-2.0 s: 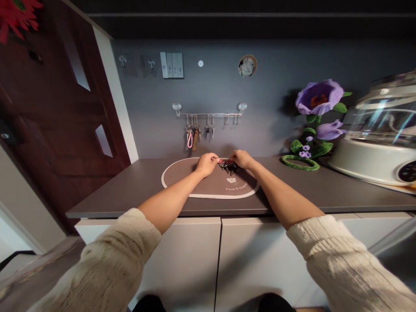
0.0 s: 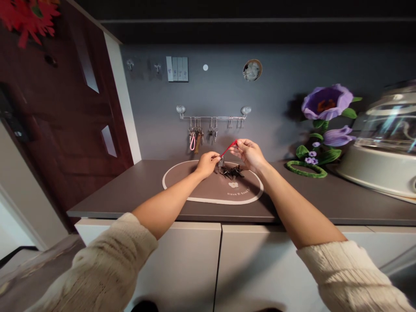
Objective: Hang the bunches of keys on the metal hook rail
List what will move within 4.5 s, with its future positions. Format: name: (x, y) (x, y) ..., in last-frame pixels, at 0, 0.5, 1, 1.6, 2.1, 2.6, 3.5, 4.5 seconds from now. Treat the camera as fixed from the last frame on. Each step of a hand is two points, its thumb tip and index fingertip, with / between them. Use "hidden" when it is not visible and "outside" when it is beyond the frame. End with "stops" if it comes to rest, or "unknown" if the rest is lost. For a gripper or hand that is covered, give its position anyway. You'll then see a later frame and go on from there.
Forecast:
key bunch with red strap: (226, 153) (217, 156) (221, 160) (226, 154) (229, 136) (226, 136) (228, 141) (228, 139)
left hand: (219, 158)/(222, 158) (211, 149)/(214, 149) (216, 149)/(219, 149) (215, 150)/(217, 150) (217, 155)/(219, 157) (217, 155)/(219, 157) (216, 155)/(218, 157) (225, 173)/(225, 172)
right hand: (237, 140)/(237, 143) (230, 155)/(229, 154) (221, 152)/(221, 154) (227, 142)/(228, 145) (232, 128)/(232, 128) (230, 129)/(230, 129) (231, 135)/(229, 136) (232, 168)/(229, 168)

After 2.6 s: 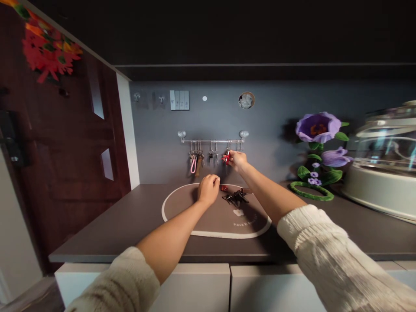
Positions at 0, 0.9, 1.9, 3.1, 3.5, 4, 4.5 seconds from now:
bunch of silver and black keys: (233, 198) (233, 198) (233, 200) (229, 193) (227, 189) (234, 188) (238, 170)
left hand: (218, 179)/(220, 181) (217, 179)/(219, 181) (228, 198)/(227, 197) (223, 183)/(224, 185) (224, 180)/(225, 182) (222, 182)/(225, 183) (223, 184)/(226, 187)
right hand: (229, 151)/(229, 152) (230, 158)/(229, 159) (234, 192)/(231, 193) (229, 186)/(230, 187) (230, 184)/(230, 185) (236, 177)/(235, 179) (240, 157)/(240, 161)

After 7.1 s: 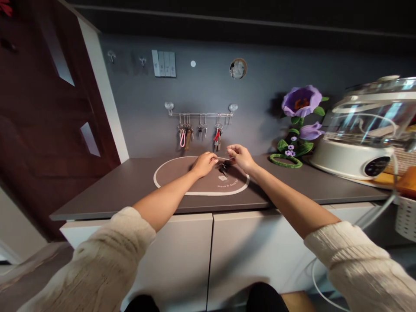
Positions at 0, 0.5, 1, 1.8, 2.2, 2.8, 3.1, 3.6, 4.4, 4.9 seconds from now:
key bunch with black fob and brown tag: (225, 166) (224, 167) (221, 166) (217, 159) (220, 157) (229, 145) (230, 138) stops
left hand: (217, 160)/(218, 160) (219, 168)/(219, 169) (217, 160)/(218, 163) (215, 149)/(217, 152) (217, 149)/(218, 151) (213, 152)/(214, 156) (212, 152)/(213, 157) (211, 153)/(212, 157) stops
right hand: (228, 150)/(227, 149) (225, 161)/(222, 161) (224, 161)/(218, 160) (222, 155)/(221, 156) (224, 151)/(223, 153) (232, 133)/(233, 137) (232, 125)/(232, 128) (231, 122)/(229, 125) (229, 125)/(228, 129) (230, 128)/(229, 130)

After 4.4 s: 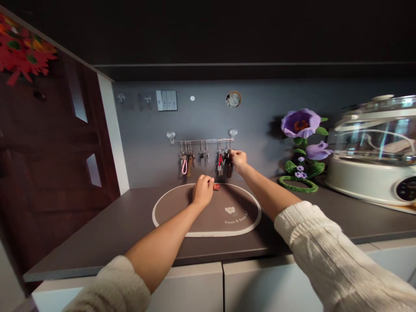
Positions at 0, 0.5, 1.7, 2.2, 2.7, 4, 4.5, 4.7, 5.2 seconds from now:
key with orange tag: (216, 186) (216, 186) (215, 187) (215, 187) (216, 186) (234, 160) (236, 153) (236, 154) (234, 158)
left hand: (212, 179)/(213, 184) (211, 178)/(213, 183) (212, 190)/(213, 188) (212, 190)/(213, 188) (211, 182)/(213, 182) stops
right hand: (230, 149)/(229, 153) (231, 152)/(230, 154) (218, 189)/(217, 189) (218, 186)/(219, 187) (215, 181)/(217, 183) (231, 152)/(235, 157) (233, 148)/(235, 148) (234, 150)/(234, 150) (234, 157)/(236, 158)

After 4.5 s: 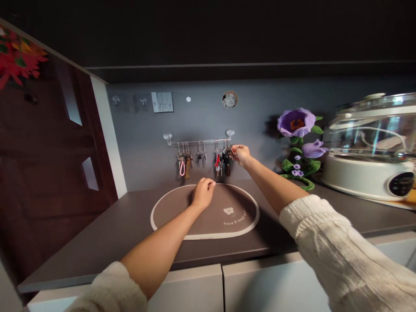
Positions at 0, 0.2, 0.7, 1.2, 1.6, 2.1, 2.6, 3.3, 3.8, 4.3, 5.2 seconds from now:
key bunch with red strap: (217, 161) (217, 161) (217, 161) (217, 161) (217, 161) (217, 161) (217, 161) (221, 155) (223, 146) (220, 201) (214, 210)
bunch of silver and black keys: (219, 166) (219, 166) (219, 166) (219, 166) (219, 166) (219, 166) (219, 166) (223, 158) (223, 153) hidden hidden
key bunch with black fob and brown tag: (227, 163) (227, 163) (227, 163) (227, 163) (227, 163) (227, 163) (227, 163) (227, 152) (227, 138) (222, 181) (218, 201)
key with orange tag: (233, 153) (233, 154) (231, 158) (229, 157) (229, 157) (229, 157) (229, 157) (230, 151) (231, 137) (225, 154) (211, 190)
key bunch with pink loop: (182, 166) (182, 166) (182, 166) (182, 166) (182, 166) (182, 166) (182, 166) (181, 156) (183, 140) (193, 197) (192, 203)
key bunch with brown strap: (188, 165) (188, 165) (188, 165) (188, 165) (188, 165) (188, 165) (188, 165) (186, 156) (188, 140) (202, 204) (198, 205)
left hand: (214, 183)/(215, 186) (213, 183)/(215, 185) (211, 183)/(213, 185) (207, 186)/(194, 167) (194, 212)/(171, 174) (189, 212)/(169, 176) (193, 166)/(174, 157) (190, 159)/(177, 153) (193, 147)/(183, 136) (198, 199)/(198, 182) (197, 206)/(201, 201)
right hand: (231, 148)/(232, 148) (231, 150)/(232, 150) (232, 157)/(234, 158) (230, 181)/(229, 170) (219, 205)/(231, 169) (220, 204)/(228, 170) (217, 162)/(238, 152) (221, 156)/(233, 146) (219, 144)/(231, 132) (222, 186)/(218, 176) (201, 156)/(201, 157)

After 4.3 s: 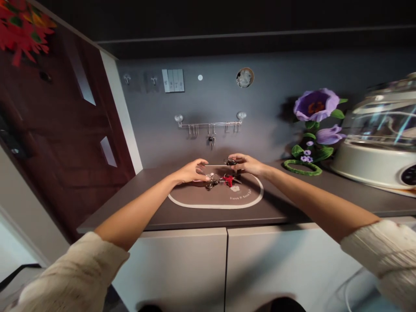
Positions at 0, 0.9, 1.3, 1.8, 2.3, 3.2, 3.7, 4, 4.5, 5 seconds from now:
key bunch with red strap: (228, 180) (223, 188) stops
key bunch with black fob and brown tag: (232, 163) (227, 180) (227, 180) (227, 180) (227, 180) (227, 180) (227, 180) (227, 180) (227, 180) hidden
key with orange tag: (236, 137) (221, 170) (221, 170) hidden hidden hidden hidden hidden hidden hidden
small bunch of black-headed keys: (211, 140) (213, 137) (212, 124) (221, 174) hidden hidden hidden hidden hidden hidden
left hand: (208, 178)/(208, 163) (207, 184)/(211, 180) (206, 182)/(210, 176) (202, 175)/(202, 170) (216, 164)/(202, 173) (182, 151)/(186, 172) (197, 157)/(196, 160) (199, 168)/(201, 168) (199, 174)/(200, 175) (197, 168)/(199, 169)
right hand: (231, 167)/(228, 158) (211, 139)/(211, 140) (212, 126)/(211, 127) (227, 181)/(223, 179) (219, 167)/(233, 180) (234, 150)/(234, 171) (214, 153)/(214, 155) (212, 164)/(213, 163) (214, 169)/(211, 169) (214, 169)/(211, 170)

